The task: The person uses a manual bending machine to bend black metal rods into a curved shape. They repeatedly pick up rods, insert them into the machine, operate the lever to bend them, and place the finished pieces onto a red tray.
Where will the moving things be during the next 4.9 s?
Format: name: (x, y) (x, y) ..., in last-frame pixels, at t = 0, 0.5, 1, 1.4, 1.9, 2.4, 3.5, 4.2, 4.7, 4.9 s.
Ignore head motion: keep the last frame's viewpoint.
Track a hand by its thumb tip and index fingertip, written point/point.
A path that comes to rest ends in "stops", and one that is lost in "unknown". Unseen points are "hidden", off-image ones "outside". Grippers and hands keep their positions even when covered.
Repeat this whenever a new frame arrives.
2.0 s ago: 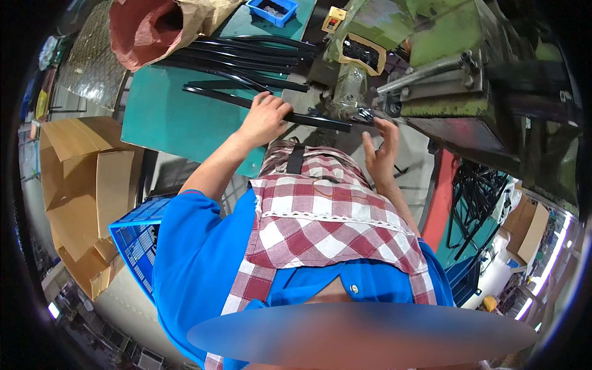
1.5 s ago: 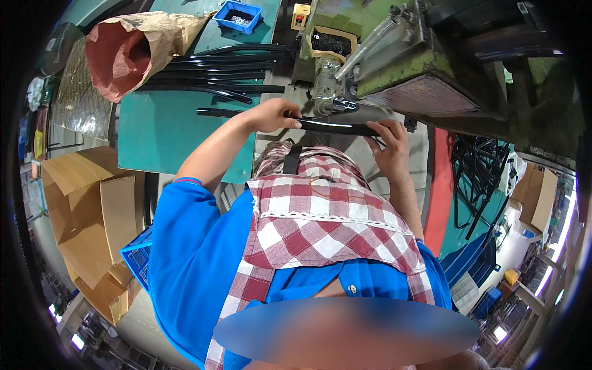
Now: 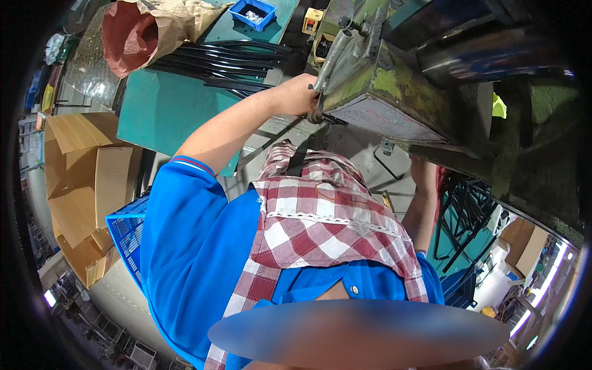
curved black metal tube: (313, 100) (305, 96) (305, 104) (304, 105) (325, 120) (322, 119) (329, 132) (301, 117) (304, 115) (305, 113)
U-shaped black metal crossbar: (331, 119) (331, 119) (316, 122) hidden hidden hidden (351, 149) hidden hidden hidden
left hand: (318, 105)/(326, 97) (319, 104)/(325, 97) (320, 108)/(315, 105) (331, 76)/(333, 73) (349, 61)/(347, 62) (347, 63)/(345, 64) (347, 120)/(346, 119) (345, 123)/(339, 115) (343, 128)/(335, 121) (344, 129)/(328, 121)
right hand: (410, 146)/(415, 136) (406, 140)/(407, 136) (396, 134)/(401, 129) (344, 127)/(351, 114) (352, 147)/(361, 132) (358, 149)/(363, 138) (370, 154)/(373, 139) (351, 130)/(358, 114) (344, 129)/(356, 115) (348, 131)/(359, 122)

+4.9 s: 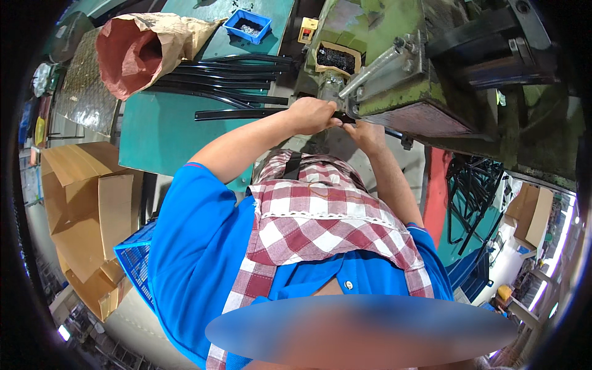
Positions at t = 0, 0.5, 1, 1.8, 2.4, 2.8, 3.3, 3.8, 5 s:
curved black metal tube: (301, 114) (306, 114) (307, 116) (328, 147) (322, 157) (333, 158) (324, 143) (316, 127) (316, 126)
U-shaped black metal crossbar: hidden hidden hidden (408, 166) (375, 151) (369, 166) (362, 167) (354, 139) (354, 127)
left hand: (339, 123)/(324, 118) (324, 133)/(315, 119) (323, 129)/(317, 116) (347, 142)/(335, 148) (310, 102)/(309, 96) (338, 64)/(339, 67) (337, 65)/(338, 67) (334, 115)/(336, 111) (344, 121)/(336, 121)
right hand: (344, 126)/(352, 116) (352, 128)/(357, 111) (397, 128)/(412, 119) (463, 195)/(432, 181) (395, 163)/(396, 154) (372, 186)/(377, 176) (361, 182)/(369, 174) (361, 147)/(365, 140) (357, 135)/(362, 121)

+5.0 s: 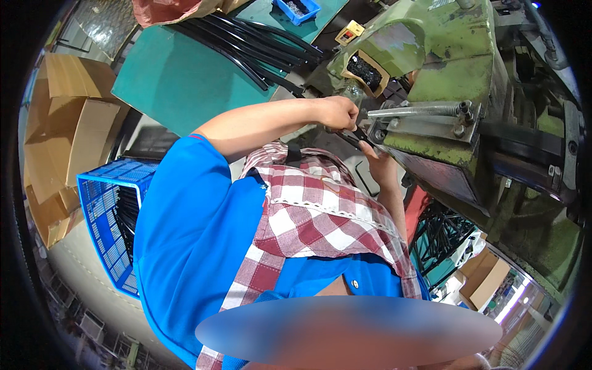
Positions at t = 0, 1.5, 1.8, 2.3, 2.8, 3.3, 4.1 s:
curved black metal tube: (324, 122) hidden (284, 116) (284, 118) (283, 119) (296, 113) (288, 121)
curved black metal tube: (240, 58) (309, 119) (313, 106) (311, 111) (308, 106) (316, 98) (308, 104)
U-shaped black metal crossbar: (361, 138) (338, 124) hidden hidden hidden hidden hidden
left hand: (355, 129)/(346, 126) (320, 131)/(321, 123) (331, 122)/(321, 115) (332, 127)/(324, 123) (324, 117)/(322, 114) (338, 112)/(334, 106) (345, 120)/(340, 111)
right hand: (359, 147)/(369, 135) (390, 166)/(389, 162) (400, 159)/(398, 155) (400, 165)/(406, 155) (405, 158)/(411, 151) (410, 157)/(415, 152) (415, 151)/(418, 141)

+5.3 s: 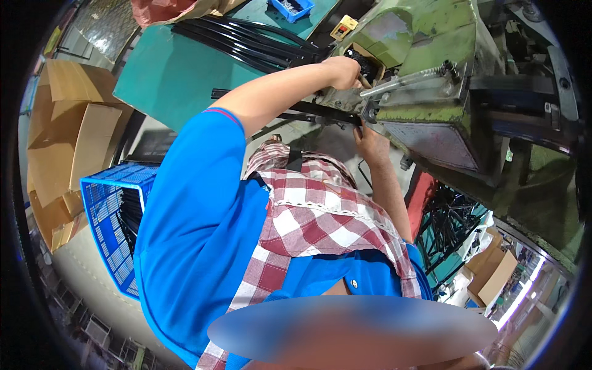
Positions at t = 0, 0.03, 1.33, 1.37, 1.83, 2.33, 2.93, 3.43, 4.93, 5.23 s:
curved black metal tube: (296, 117) (296, 117) (315, 117) (314, 117) (326, 132) (318, 128) (314, 121) (311, 116) (385, 154) (413, 164)
curved black metal tube: (314, 109) (314, 109) (333, 111) (332, 110) (339, 115) (328, 113) (312, 105) (322, 109) (381, 198) (391, 224)
left hand: (358, 88)/(349, 80) (359, 86)/(351, 79) (362, 80)/(365, 79) (361, 81)/(364, 79) (366, 123)/(369, 117) (355, 122)/(347, 113) (350, 124)/(339, 113) (352, 127)/(337, 120) (337, 189)/(329, 189) (336, 222)/(331, 216)
right hand: (354, 130)/(361, 115) (355, 130)/(361, 116) (361, 147)/(373, 139) (362, 147)/(373, 139) (374, 154)/(384, 145) (365, 148)/(372, 135) (350, 129)/(359, 117) (362, 135)/(370, 128) (398, 197)/(397, 193) (400, 220)/(401, 218)

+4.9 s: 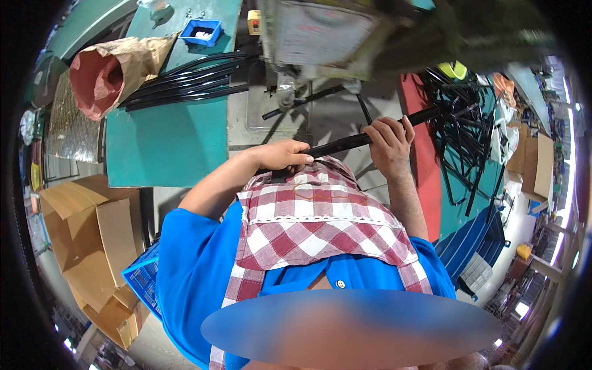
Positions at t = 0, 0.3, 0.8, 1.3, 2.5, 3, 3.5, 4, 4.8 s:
curved black metal tube: (310, 98) (340, 89) (422, 80) (494, 188) (488, 197) (486, 205) (496, 195) (496, 195) hidden
curved black metal tube: (347, 143) (373, 163) (398, 186) (428, 180) (461, 163) (458, 165) (465, 177) (465, 177) hidden
U-shaped black metal crossbar: (364, 111) (374, 114) (427, 132) (479, 183) (460, 203) (463, 208) (480, 204) (480, 204) hidden
U-shaped black metal crossbar: hidden hidden hidden hidden (410, 165) (410, 165) (407, 164) (389, 173) (336, 167)
left hand: (311, 161)/(307, 165) (327, 192)/(323, 189) (346, 179)/(345, 169) (373, 168)/(388, 165) (310, 172)/(315, 163) (306, 175)/(310, 166) (309, 179)/(313, 170) (300, 178)/(303, 168) (290, 50)/(293, 48)
right hand: (374, 134)/(368, 129) (391, 155)/(387, 153) (412, 190)/(419, 192) (422, 202)/(427, 209) (395, 145)/(403, 138) (438, 184)/(449, 180) (402, 153)/(409, 145) (363, 153)/(372, 148) (365, 174)/(367, 168)

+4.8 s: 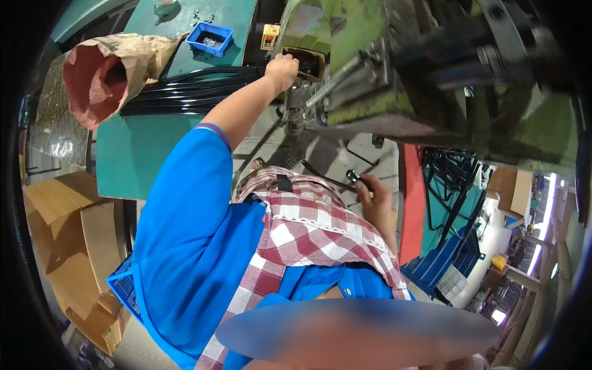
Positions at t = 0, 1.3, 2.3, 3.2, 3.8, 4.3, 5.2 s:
curved black metal tube: (190, 110) (190, 110) (190, 110) (190, 110) (190, 110) (205, 114) (277, 147)
U-shaped black metal crossbar: (329, 179) (322, 169) (319, 169) (327, 124) (345, 130) (339, 135) (311, 132)
left hand: (290, 70)/(292, 68) (291, 68)/(290, 68) (303, 84)/(301, 80) (314, 113)/(313, 116) (331, 126)/(327, 124) (235, 116)/(234, 112) (282, 149)/(281, 138)
right hand: (357, 185)/(358, 181) (329, 180)/(331, 171) (325, 174)/(326, 168) (327, 130)/(328, 121) (339, 134)/(339, 124) (337, 140)/(338, 131) (340, 155)/(338, 142)

